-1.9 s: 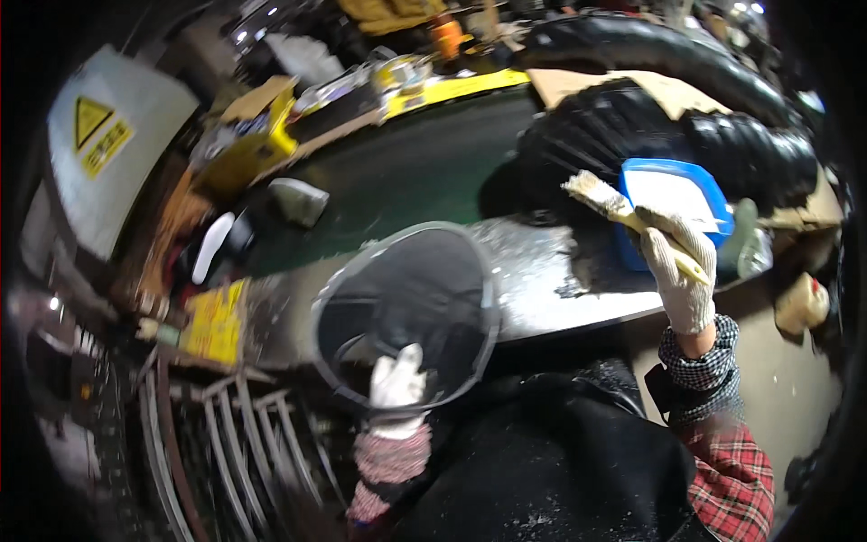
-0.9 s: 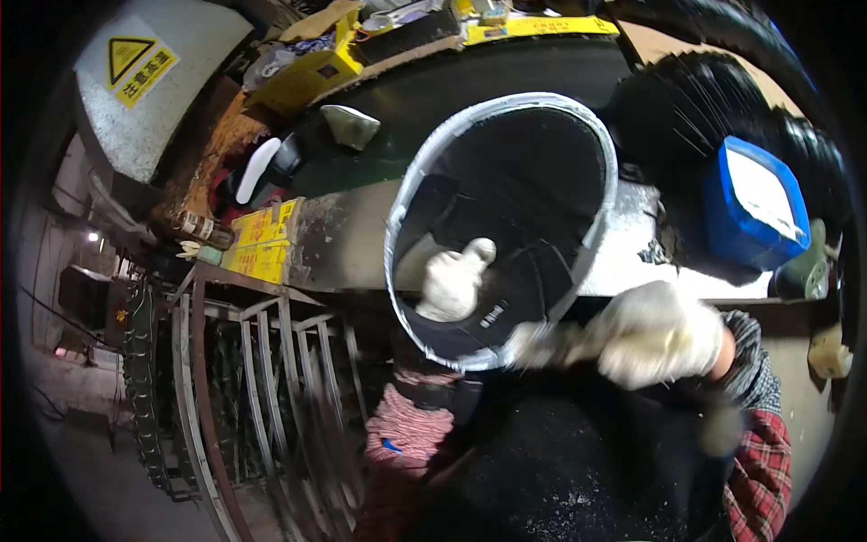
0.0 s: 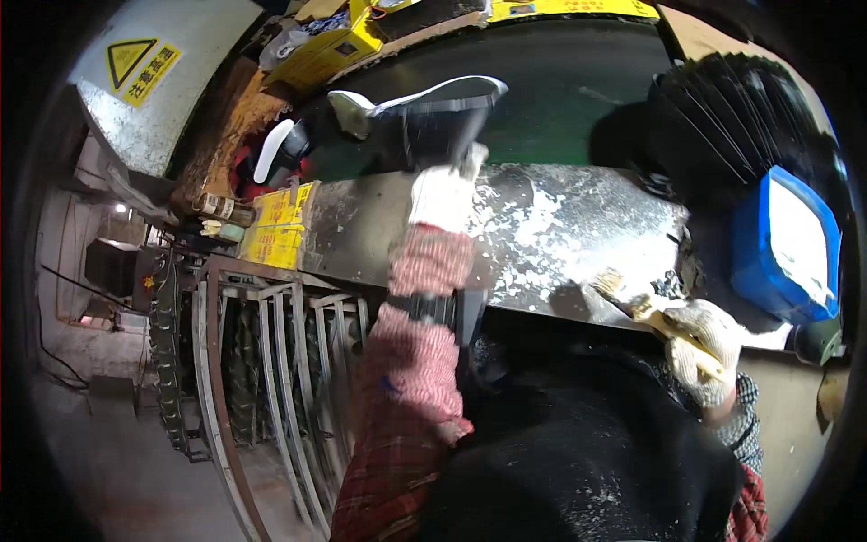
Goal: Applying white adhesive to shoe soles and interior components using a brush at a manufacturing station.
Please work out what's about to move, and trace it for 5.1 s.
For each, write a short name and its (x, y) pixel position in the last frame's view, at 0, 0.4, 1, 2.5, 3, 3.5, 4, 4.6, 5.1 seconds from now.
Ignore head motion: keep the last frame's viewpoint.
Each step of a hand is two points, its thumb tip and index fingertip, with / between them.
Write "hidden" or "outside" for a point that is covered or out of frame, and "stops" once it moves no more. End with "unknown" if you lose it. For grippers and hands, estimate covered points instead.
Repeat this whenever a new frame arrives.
glue brush with yellowish handle: (648, 312) (596, 317) (490, 356) (830, 297) (552, 274) (490, 388) (510, 406) (553, 348) (610, 342)
black rubber boot upper: (436, 122) (351, 118) stops
green shoe last with white insole: hidden hidden (373, 538) (462, 287) (510, 305) (536, 283) (535, 273) (526, 310) (403, 188)
left hand: (467, 175)/(474, 155) (393, 403)/(392, 391) (370, 528)/(366, 529) (429, 350)/(496, 356) (434, 342)/(503, 358) (443, 333)/(494, 323) (438, 334)/(484, 324) (446, 349)/(491, 340) (381, 238)/(416, 234)
right hand: (665, 342)/(671, 316) (630, 329)/(633, 309) (501, 371)/(499, 346) unknown

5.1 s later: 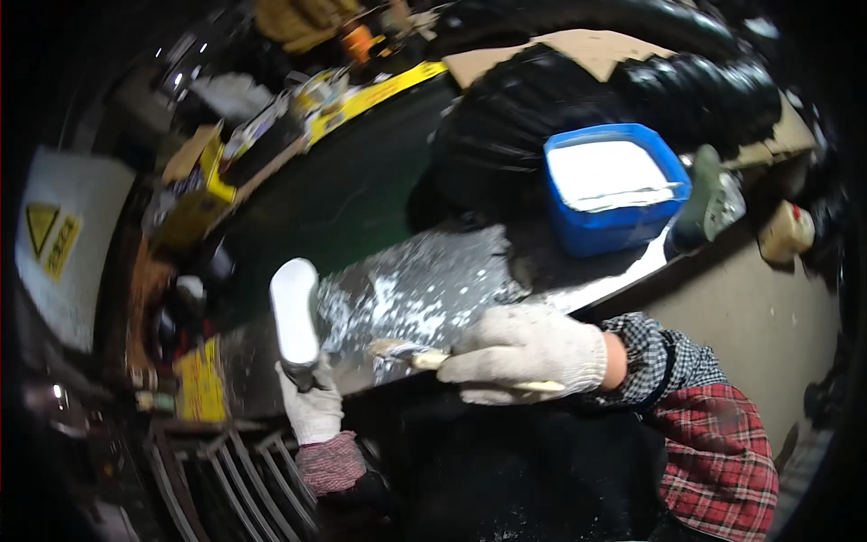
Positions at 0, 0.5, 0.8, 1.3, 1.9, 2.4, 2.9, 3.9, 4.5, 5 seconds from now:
glue brush with yellowish handle: (440, 360) (731, 191) (735, 194) (692, 173) (457, 283) (397, 261) (501, 303) (496, 309) (380, 431) (403, 430)
green shoe last with white insole: (297, 318) (256, 232) stops
black rubber boot upper: hidden (434, 189) (388, 170) (389, 310) (375, 330) (381, 353) (380, 317) (258, 251) stops
left hand: (280, 364)/(306, 352) (413, 165)/(445, 162) (384, 184)/(373, 177) (373, 347)/(356, 317) (400, 368)/(402, 370) (370, 377)/(380, 381) (366, 355)/(374, 354) (254, 299)/(255, 286) outside outside
right hand: (476, 393)/(456, 369) (749, 226)/(754, 197) (742, 220)/(743, 194) (686, 175)/(689, 166) (488, 312)/(469, 280) (402, 259)/(397, 244) (503, 312)/(496, 307) (523, 321)/(520, 300) (390, 438)/(387, 419) (407, 441)/(406, 420)

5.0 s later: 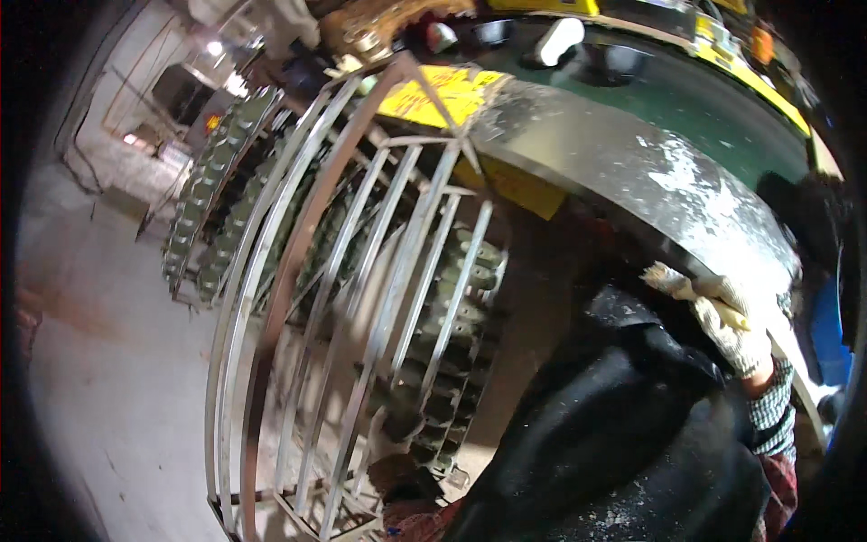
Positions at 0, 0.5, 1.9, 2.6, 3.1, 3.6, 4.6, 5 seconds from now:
glue brush with yellowish handle: (698, 295) hidden (723, 275) (701, 313) (729, 280) (693, 312) (835, 295) (831, 346)
green shoe last with white insole: (393, 400) (539, 212) (620, 277) (613, 272) (602, 295) (592, 242) (551, 48) (551, 48)
left hand: (380, 412)/(395, 400) (626, 274)/(662, 246) (602, 259)/(649, 274) (601, 255)/(652, 265) (567, 285)/(602, 281) (588, 225)/(631, 238) (777, 162)/(780, 183) (768, 191)/(774, 170)

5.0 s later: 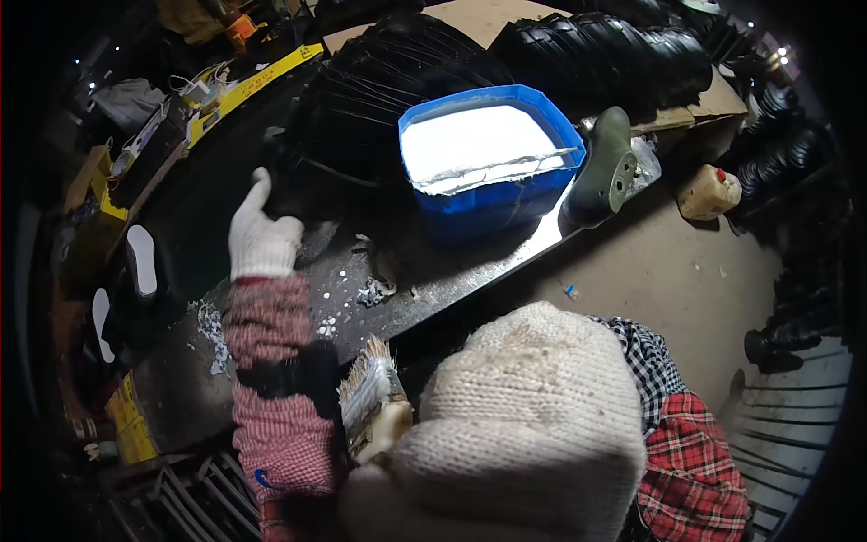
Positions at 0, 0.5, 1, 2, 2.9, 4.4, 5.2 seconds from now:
glue brush with yellowish handle: (379, 413) (285, 452) (250, 443) (310, 325) (269, 493) (345, 318) (246, 310)
black rubber boot upper: (309, 183) (225, 358) (232, 353) (275, 375) (274, 326) (135, 283) (135, 283)
left hand: (279, 209)/(270, 176) (234, 425)/(215, 418) (186, 397)/(177, 373) (284, 407)/(298, 423) (262, 392)/(268, 386) (177, 385)/(186, 359) (267, 461)/(276, 468)
right hand: (420, 497)/(391, 471) (349, 523)/(311, 503) (283, 482)/(239, 460) (335, 356)/(326, 312) (302, 516)/(273, 491) (373, 324)/(371, 302) (225, 323)/(246, 290)

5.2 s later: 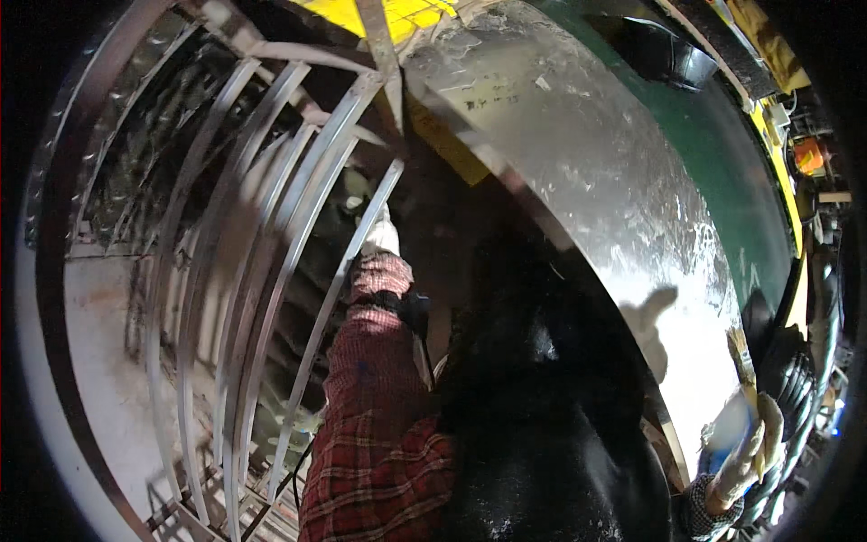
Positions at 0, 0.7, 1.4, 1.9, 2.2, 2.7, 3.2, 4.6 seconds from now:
glue brush with yellowish handle: (748, 386) (752, 404) (765, 377) (757, 437) (773, 501) (748, 498) (747, 384) (754, 374)
green shoe last with white insole: (358, 192) (371, 201) (385, 244) (409, 313) (608, 484) (636, 370) (628, 369) (637, 375)
left hand: (383, 210)/(370, 218) (373, 217)/(377, 221) (378, 201)/(385, 212) (387, 296)/(426, 302) outside/(678, 418) (593, 354)/(614, 401) (553, 337)/(595, 374) (564, 336)/(601, 362)
right hand: (765, 421)/(761, 400) (753, 445)/(760, 425) (765, 413)/(773, 398) (747, 451)/(762, 441) (764, 510)/(771, 502) (754, 499)/(752, 492) (739, 400)/(736, 384) (744, 391)/(750, 375)

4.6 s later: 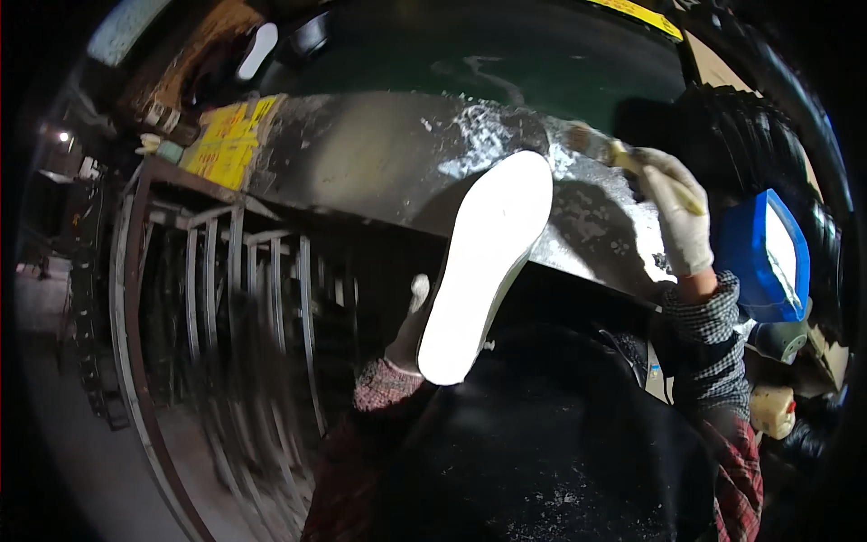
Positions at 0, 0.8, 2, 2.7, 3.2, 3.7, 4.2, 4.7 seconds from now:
glue brush with yellowish handle: (630, 163) (682, 280) (646, 226) (581, 147) (578, 215) (679, 211) (656, 167) (554, 394)
green shoe last with white insole: (485, 264) (419, 60) (371, 14) stops
black rubber boot upper: hidden hidden (396, 153) (278, 226) (346, 245) (485, 238) (503, 236) (564, 180)
left hand: (403, 276)/(479, 277) (359, 108)/(394, 120) (359, 165)/(349, 137) (288, 255)/(273, 236) (364, 286)/(348, 234) (506, 270)/(505, 234) (524, 264)/(527, 234) (514, 214)/(521, 185)
right hand: (637, 188)/(630, 168) (676, 324)/(687, 295) (639, 258)/(636, 231) (576, 161)/(571, 144) (597, 221)/(594, 194) (677, 258)/(697, 218) (667, 211)/(645, 194) (573, 411)/(561, 357)

